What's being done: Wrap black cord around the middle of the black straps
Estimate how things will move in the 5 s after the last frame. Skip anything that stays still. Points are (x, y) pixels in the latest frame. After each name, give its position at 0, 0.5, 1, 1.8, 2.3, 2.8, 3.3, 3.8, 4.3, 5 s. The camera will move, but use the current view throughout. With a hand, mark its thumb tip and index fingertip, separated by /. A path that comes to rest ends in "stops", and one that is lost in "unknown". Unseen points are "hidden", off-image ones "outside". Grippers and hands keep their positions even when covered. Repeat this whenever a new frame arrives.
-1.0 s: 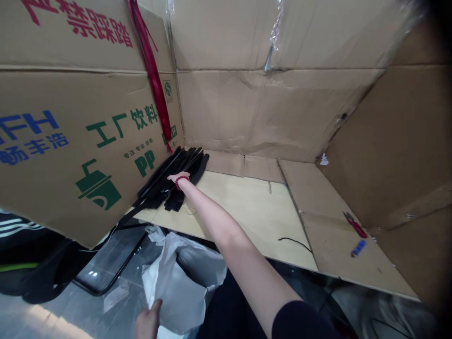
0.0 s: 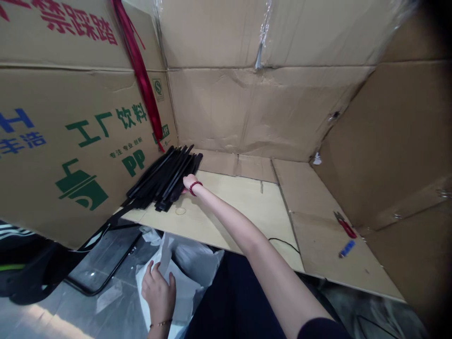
curved black straps: hidden (238, 201) (284, 242) (266, 247) (234, 259) (271, 248) (280, 249) (266, 243) (250, 238) (259, 246)
left hand: (167, 270)/(159, 263) (197, 243)/(189, 236) (279, 242)/(279, 232) (273, 254)/(261, 242) (265, 278)/(279, 266) (268, 267)/(262, 268) (270, 290)/(263, 280) (263, 285)/(252, 278) (245, 270)/(253, 274) (254, 264)/(274, 269)

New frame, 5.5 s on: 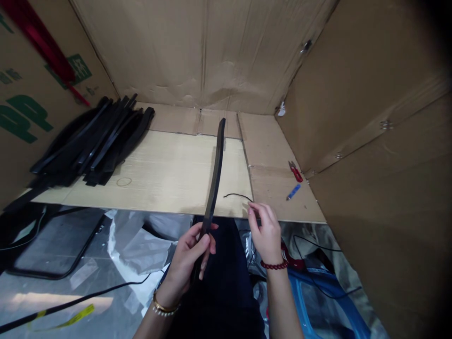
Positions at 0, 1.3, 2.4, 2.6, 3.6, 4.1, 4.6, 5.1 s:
curved black straps: (210, 205) (220, 197) (219, 199) (217, 203) (212, 208) (212, 212) (211, 212) (208, 214)
short black cord: (239, 195) (252, 191) (240, 209) (218, 217) (230, 217) (224, 215) (223, 217) (218, 217)
left hand: (211, 233)/(215, 227) (229, 228)/(219, 218) (221, 212)/(224, 214) (220, 217)/(219, 219) (218, 220)/(215, 226) (207, 220)/(209, 211) (216, 220)/(214, 214) (218, 221)/(211, 220)
right hand: (251, 211)/(248, 206) (254, 199)/(252, 202) (237, 221)/(234, 215) (227, 224)/(221, 221) (222, 230)/(218, 228) (222, 228)/(216, 223) (221, 233)/(217, 229) (215, 236)/(218, 231)

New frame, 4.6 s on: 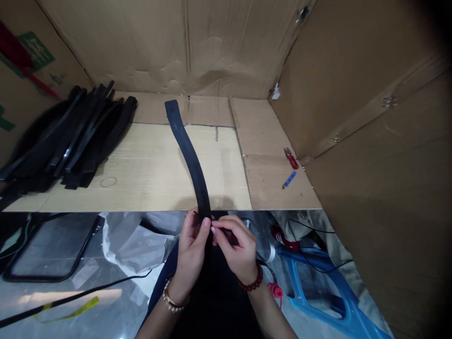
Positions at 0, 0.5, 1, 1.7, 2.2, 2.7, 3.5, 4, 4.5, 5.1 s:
curved black straps: (204, 209) (201, 211) (202, 213) (202, 217) (203, 217) (204, 219) (204, 222) (207, 222) stops
short black cord: (213, 220) (206, 220) (208, 220) (200, 226) (207, 227) (209, 227) (216, 231) (218, 233) (215, 233) (214, 232)
left hand: (209, 217)/(207, 211) (211, 219)/(204, 218) (210, 219)/(208, 209) (206, 228)/(206, 218) (208, 227)/(206, 220) (209, 227)/(210, 220) (209, 231)/(207, 216) (210, 228)/(207, 214) (214, 232)/(207, 210) (212, 233)/(209, 211)
right hand: (215, 230)/(211, 227) (209, 234)/(213, 228) (211, 232)/(213, 219) (209, 234)/(209, 235) (210, 229)/(209, 231) (209, 238)/(212, 236) (224, 233)/(221, 232) (225, 239)/(223, 233) (216, 246)/(216, 233) (213, 238)/(216, 236)

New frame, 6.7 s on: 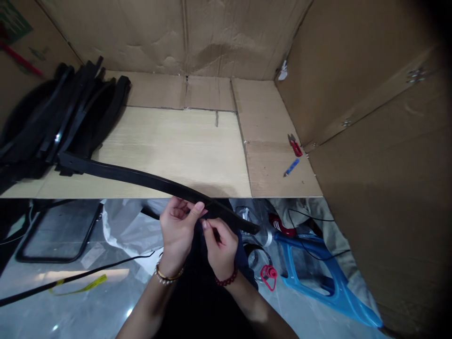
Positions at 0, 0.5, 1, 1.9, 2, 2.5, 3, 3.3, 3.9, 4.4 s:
curved black straps: (187, 194) (177, 193) (181, 201) (181, 207) (179, 207) (184, 206) (178, 204) (181, 204) (177, 201) (169, 206)
short black cord: (203, 216) (204, 218) (211, 218) (226, 237) (229, 248) (245, 256) (222, 230) (211, 224) (202, 224) (195, 230)
left hand: (205, 201)/(193, 201) (200, 203)/(191, 202) (202, 214)/(194, 209) (202, 223)/(194, 215) (199, 223)/(191, 214) (210, 226)/(203, 221) (201, 220)/(192, 212) (201, 216)/(192, 210) (197, 213)/(189, 211) (197, 217)/(187, 215)
right hand: (206, 223)/(200, 228) (210, 230)/(205, 236) (221, 221)/(219, 225) (247, 244)/(249, 246) (254, 261)/(251, 262) (272, 276)/(270, 281) (236, 230)/(236, 232) (225, 229)/(219, 225) (208, 247)/(206, 241) (195, 241)/(198, 245)

